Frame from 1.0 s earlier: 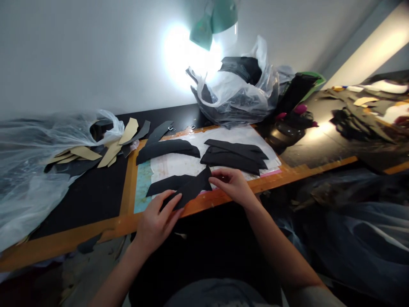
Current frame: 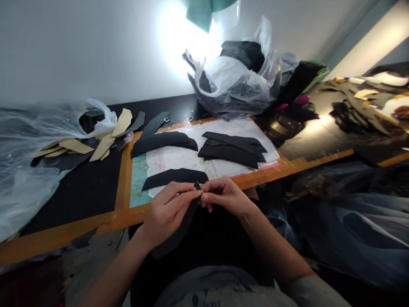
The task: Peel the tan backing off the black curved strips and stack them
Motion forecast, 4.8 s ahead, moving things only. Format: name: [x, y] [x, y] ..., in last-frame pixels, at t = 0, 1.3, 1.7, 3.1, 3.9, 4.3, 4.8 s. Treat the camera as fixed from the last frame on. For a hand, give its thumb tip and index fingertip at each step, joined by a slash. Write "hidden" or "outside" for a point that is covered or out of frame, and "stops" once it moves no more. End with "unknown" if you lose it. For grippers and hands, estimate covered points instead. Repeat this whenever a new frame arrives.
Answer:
black curved adhesive strip: [183, 222] [195, 191] [178, 220] [178, 173] [179, 174] [178, 174] [175, 175]
tan backing paper: hidden [237, 176] hidden [208, 166] [203, 170] [214, 166] [203, 178]
left hand: [189, 195]/[201, 192] [158, 205]/[161, 203] [150, 202]/[151, 199] [153, 176]/[151, 177] [156, 177]/[156, 177] [158, 183]/[153, 162] [138, 184]/[135, 173]
right hand: [201, 198]/[201, 201] [258, 159]/[257, 165] unknown

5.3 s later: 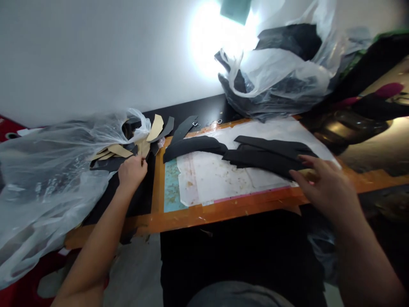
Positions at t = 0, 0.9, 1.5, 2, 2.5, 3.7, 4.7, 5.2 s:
black curved adhesive strip: [263, 160] [265, 150] hidden hidden hidden hidden hidden hidden
black curved fabric piece: [263, 160] [265, 150] hidden hidden hidden hidden hidden hidden
tan backing paper: [309, 175] hidden hidden hidden hidden [298, 301] [260, 244] [262, 257]
stack of black curved pieces: [195, 146] [210, 161] [204, 176] [203, 174] [209, 175] [202, 179] stops
black curved adhesive strip: [183, 128] [183, 128] [183, 131] [178, 128] hidden hidden [244, 271] outside
tan-backed curved strip: [144, 149] [151, 152] [151, 152] [151, 152] [151, 152] hidden hidden hidden
left hand: [144, 161]/[143, 160] [203, 177]/[198, 156] [182, 143]/[174, 137] [180, 139]/[171, 131] [193, 202]/[191, 176] [241, 281]/[285, 284] [226, 243]/[243, 239] [222, 251]/[239, 252]
right hand: [291, 170]/[297, 156] [271, 161]/[277, 149] [240, 190]/[239, 179] [228, 192]/[225, 181] [256, 180]/[257, 180] [262, 293]/[259, 292] [242, 248]/[243, 250] [245, 270]/[249, 271]

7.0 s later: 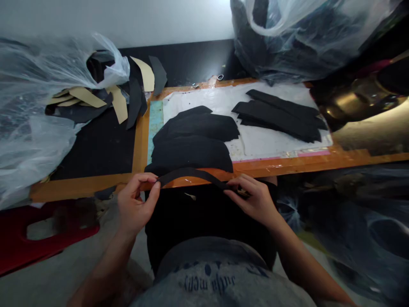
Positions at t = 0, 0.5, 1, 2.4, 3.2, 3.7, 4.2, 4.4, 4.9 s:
black curved adhesive strip: [193, 172] [181, 161] [175, 157] [181, 163] [172, 165] [176, 166] [180, 167] [174, 161] [172, 162]
tan backing paper: [240, 190] [230, 164] [221, 158] [231, 161] [218, 165] [224, 174] [230, 184] [233, 188] [219, 166]
left hand: [158, 183]/[154, 181] [152, 168]/[149, 174] [149, 167]/[147, 173] [202, 171]/[203, 164] [206, 168]/[204, 169] unknown
right hand: [227, 192]/[229, 188] [214, 161]/[221, 165] [208, 156]/[214, 161] [217, 164]/[215, 162] [208, 164]/[206, 168] [202, 174]/[208, 171] [208, 164]/[211, 167] [224, 152]/[227, 158] [201, 162]/[204, 162]

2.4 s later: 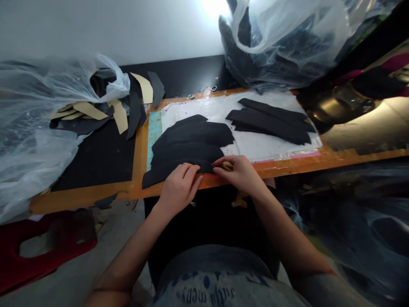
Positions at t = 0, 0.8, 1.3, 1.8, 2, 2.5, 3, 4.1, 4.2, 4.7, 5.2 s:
black curved adhesive strip: [179, 169] [172, 171] [171, 172] [170, 174] [168, 170] [168, 172] [167, 172] [173, 172] [172, 171] [192, 163] [183, 167]
tan backing paper: [228, 165] [215, 169] [221, 178] [227, 187] [230, 191] [215, 170] [219, 170] hidden hidden hidden hidden
right hand: [214, 169]/[212, 167] [205, 169]/[203, 173] [200, 179]/[206, 176] [205, 169]/[208, 171] [220, 157]/[223, 163] [198, 168]/[201, 167] [213, 164]/[214, 167] unknown

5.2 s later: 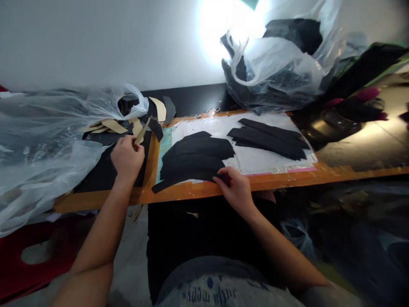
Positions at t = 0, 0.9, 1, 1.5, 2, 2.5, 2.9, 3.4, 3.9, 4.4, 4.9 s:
black curved adhesive strip: [188, 177] [248, 141] stops
black curved adhesive strip: [143, 132] [184, 175] [183, 176] [178, 196] [166, 179] [190, 226] [197, 238] [215, 183] [198, 172] [195, 169] [194, 168]
tan backing paper: hidden hidden hidden [214, 197] [223, 177] [233, 188] [225, 190] [239, 211] [243, 222] [241, 212] [240, 210]
left hand: [136, 146]/[135, 139] [207, 203]/[216, 200] [207, 204]/[216, 202] [205, 199]/[212, 198] [136, 180]/[125, 185] [188, 183]/[194, 169] [205, 198]/[201, 178] [195, 207]/[190, 193] [169, 172]/[161, 164] [166, 170]/[159, 167] [166, 171]/[160, 168]
right hand: [215, 175]/[217, 175] [215, 193]/[214, 194] [214, 193]/[214, 195] [216, 197]/[214, 199] [252, 172]/[254, 176] [213, 190]/[213, 184] [211, 192]/[208, 184] [248, 170]/[248, 160] [227, 182]/[230, 182] [221, 173]/[225, 177] [219, 174]/[223, 179]

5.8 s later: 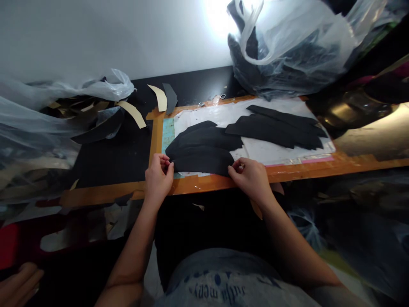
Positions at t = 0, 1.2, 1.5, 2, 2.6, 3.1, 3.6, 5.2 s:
black curved adhesive strip: [201, 160] [227, 169] [230, 169] [232, 170] [229, 169] [228, 169] [227, 167] [229, 164]
tan backing paper: [256, 208] hidden hidden [222, 210] [221, 213] [224, 213] [225, 212] [309, 82]
left hand: [172, 164]/[168, 160] [188, 178]/[177, 170] [195, 178]/[184, 171] [197, 177]/[186, 172] [195, 178]/[193, 180] [195, 179]/[194, 180] [195, 178]/[195, 180] [207, 179]/[215, 172]
right hand: [230, 167]/[233, 171] [191, 178]/[189, 176] [195, 176]/[192, 180] [199, 176]/[194, 178] [196, 180]/[194, 179] [197, 180]/[194, 180] [198, 181]/[194, 181] outside/[304, 9]

